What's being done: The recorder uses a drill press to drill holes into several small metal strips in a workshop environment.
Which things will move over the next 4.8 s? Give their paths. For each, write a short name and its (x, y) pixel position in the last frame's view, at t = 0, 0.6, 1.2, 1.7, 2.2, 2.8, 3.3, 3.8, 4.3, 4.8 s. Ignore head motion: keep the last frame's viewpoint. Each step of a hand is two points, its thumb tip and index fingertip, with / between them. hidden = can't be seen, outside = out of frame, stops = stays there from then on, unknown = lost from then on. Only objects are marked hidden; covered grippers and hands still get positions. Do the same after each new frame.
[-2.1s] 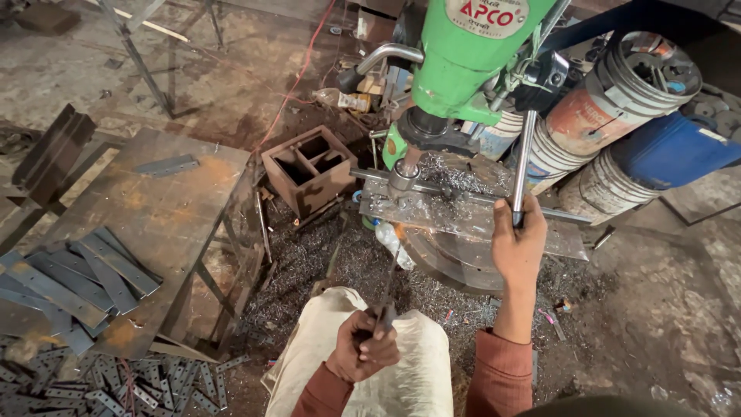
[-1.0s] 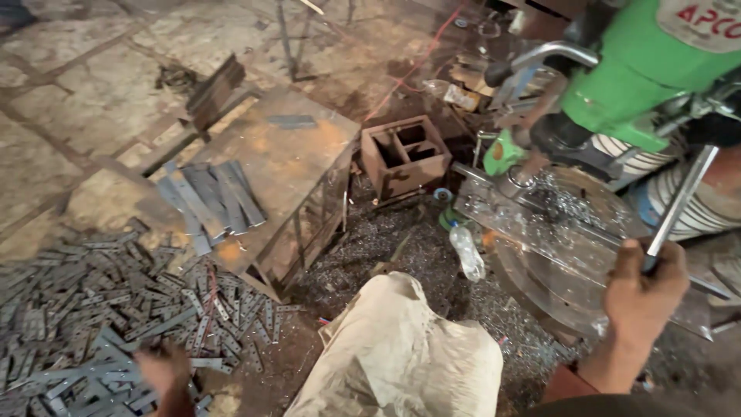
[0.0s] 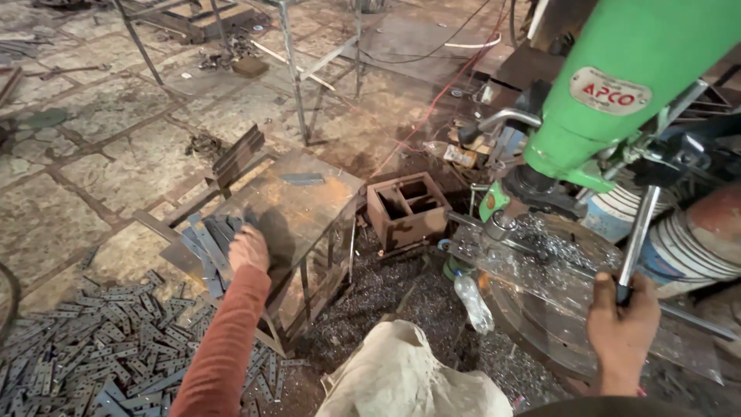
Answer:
drill press feed lever: (638, 243) (642, 243) (640, 244) (637, 244) (636, 231) (622, 221) (624, 229) (622, 225) (628, 237) (633, 237)
flat gray metal strip: (249, 228) (346, 255) (466, 281) (475, 269) (480, 259) (479, 259) (480, 262) (478, 267) (473, 276) (420, 322)
left hand: (251, 237)/(242, 229) (330, 275)/(329, 271) (450, 308)/(453, 298) (466, 297)/(472, 293) (475, 281)/(481, 279) (470, 284)/(473, 281) (473, 285)/(477, 280) (468, 287)/(468, 281) (465, 307)/(465, 305) (421, 328)/(423, 312)
right hand: (604, 274)/(607, 284) (608, 275)/(610, 282) (607, 275)/(610, 273) (607, 275)/(608, 273) (605, 266)/(594, 267) (596, 235)/(595, 235) (598, 253)/(595, 250) (597, 234)/(598, 234) (602, 273)/(601, 264) (605, 274)/(604, 269)

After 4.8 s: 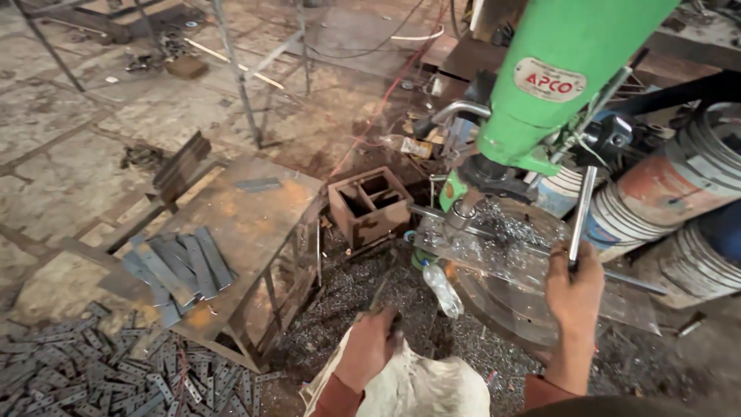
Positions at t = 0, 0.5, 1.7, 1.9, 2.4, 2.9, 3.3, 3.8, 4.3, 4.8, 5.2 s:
drill press feed lever: (581, 218) (585, 219) (580, 223) (578, 220) (577, 219) (569, 210) (568, 200) (571, 212) (567, 211) (576, 219) (577, 220)
flat gray metal strip: (391, 327) (393, 364) (441, 277) (439, 276) (440, 259) (440, 255) (442, 258) (442, 258) (441, 264) (442, 283) (444, 295)
left hand: (394, 330)/(395, 314) (378, 383)/(374, 375) (439, 304)/(440, 298) (438, 303)/(440, 296) (439, 281)/(440, 276) (441, 275)/(440, 268) (439, 275)/(442, 271) (440, 276)/(442, 270) (439, 281)/(440, 276) (436, 310)/(440, 305) (424, 324)/(441, 319)
right hand: (560, 256)/(560, 250) (561, 255)/(561, 253) (558, 255)/(558, 250) (555, 254)/(556, 250) (555, 253)/(557, 247) (545, 231)/(546, 243) (547, 210)/(549, 216) (549, 231)/(549, 243) (545, 224)/(546, 233) (553, 246)/(554, 255) (554, 247)/(556, 251)

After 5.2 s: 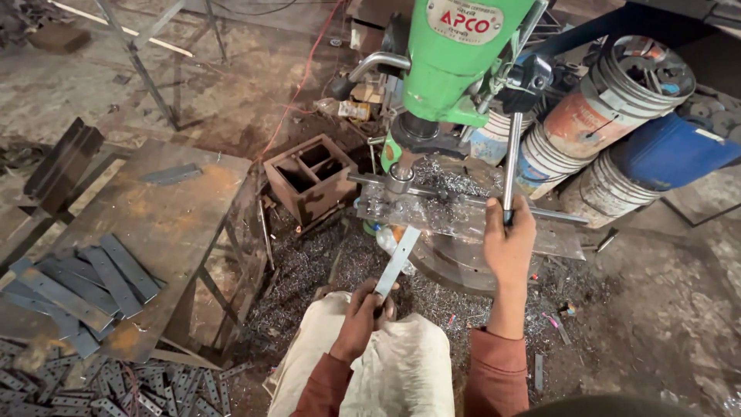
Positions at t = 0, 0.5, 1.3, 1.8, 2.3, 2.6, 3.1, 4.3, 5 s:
drill press feed lever: (512, 168) (507, 166) (513, 163) (507, 163) (506, 164) (507, 161) (505, 165) (502, 170) (495, 163)
flat gray metal strip: (395, 264) (392, 269) outside hidden hidden hidden hidden hidden hidden
flat gray metal strip: (113, 281) (113, 281) (113, 281) (113, 281) (113, 281) (90, 273) (194, 260) (376, 227) (376, 222)
left hand: (378, 297)/(395, 288) (373, 302)/(389, 298) outside (88, 367)/(65, 370) (143, 289)/(104, 279) (114, 283)/(111, 287) (212, 294)/(208, 276) (382, 250)/(391, 255) (379, 239)/(392, 244)
right hand: (493, 199)/(495, 202) (486, 199)/(489, 199) (490, 199)/(495, 210) (489, 202)/(494, 215) (484, 200)/(489, 212) (486, 199)/(490, 211) (483, 202)/(489, 204) (482, 206)/(487, 199) (478, 201)/(472, 199)

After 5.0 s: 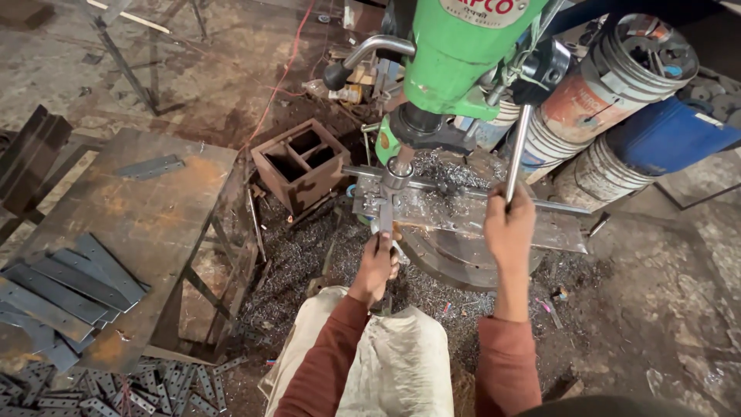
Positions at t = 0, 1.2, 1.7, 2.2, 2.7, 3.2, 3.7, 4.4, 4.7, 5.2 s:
flat gray metal strip: (386, 218) (389, 220) (387, 220) (387, 222) (386, 223) (378, 313) (349, 341) (385, 308) (388, 254) (386, 231)
left hand: (387, 235)/(400, 240) (389, 236)/(403, 243) (388, 236)/(401, 243) (389, 239)/(404, 245) (388, 241)/(402, 246) (364, 326)/(361, 321) (360, 349)/(357, 344) (370, 336)/(369, 327) (382, 290)/(386, 283) (388, 259)/(393, 253)
right hand: (497, 197)/(491, 195) (494, 177)/(493, 176) (495, 192)/(494, 189) (493, 190)/(493, 190) (492, 190)/(492, 188) (504, 206)/(505, 203) (502, 203)/(503, 202) stops

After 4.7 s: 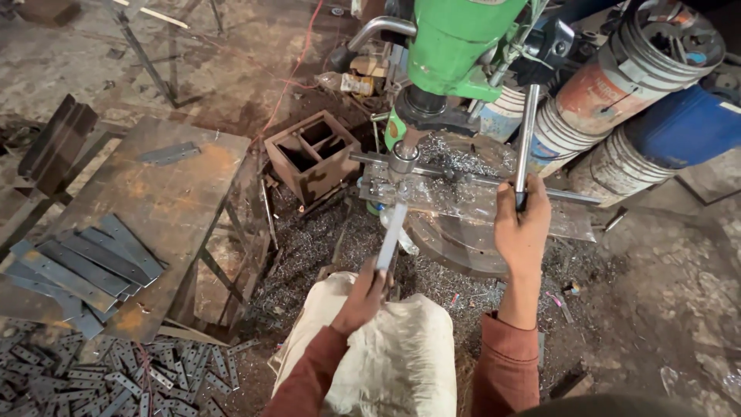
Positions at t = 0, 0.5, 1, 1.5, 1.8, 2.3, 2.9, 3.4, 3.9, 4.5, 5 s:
drill press feed lever: (527, 145) (528, 143) (524, 135) (516, 134) (513, 128) (517, 137) (515, 140) (528, 142) (530, 142) hidden hidden
flat gray metal strip: (391, 239) (390, 216) (391, 204) (392, 205) (391, 206) (393, 206) (391, 206) (400, 240) (415, 251) (395, 234) (382, 263)
left hand: (385, 273)/(390, 267) (392, 243)/(397, 238) (395, 222)/(398, 217) (394, 223)/(397, 216) (392, 225)/(394, 219) (396, 224)/(399, 219) (394, 227)/(396, 221) (393, 266)/(397, 265) (394, 283)/(410, 276) (373, 272)/(385, 267) (370, 296)/(382, 289)
right hand: (505, 184)/(508, 184) (507, 181)/(509, 182) (505, 180)/(499, 180) (496, 166)/(492, 169) (493, 149)/(492, 149) (496, 169)/(494, 168) (496, 166)/(494, 165) (506, 184)/(506, 177) (509, 181)/(509, 178) (512, 152)/(518, 161) unknown

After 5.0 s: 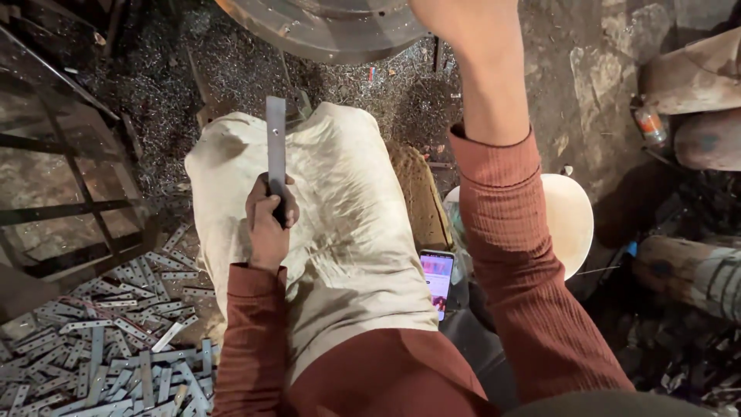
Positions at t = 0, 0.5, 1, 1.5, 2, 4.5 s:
flat gray metal strip: (277, 153) (299, 187) (289, 191) (282, 189) (296, 198) hidden
left hand: (277, 198)/(290, 184) (300, 229)/(309, 211) (289, 231)/(300, 216) (279, 230)/(277, 215) (293, 233)/(302, 229) (158, 337)/(165, 325)

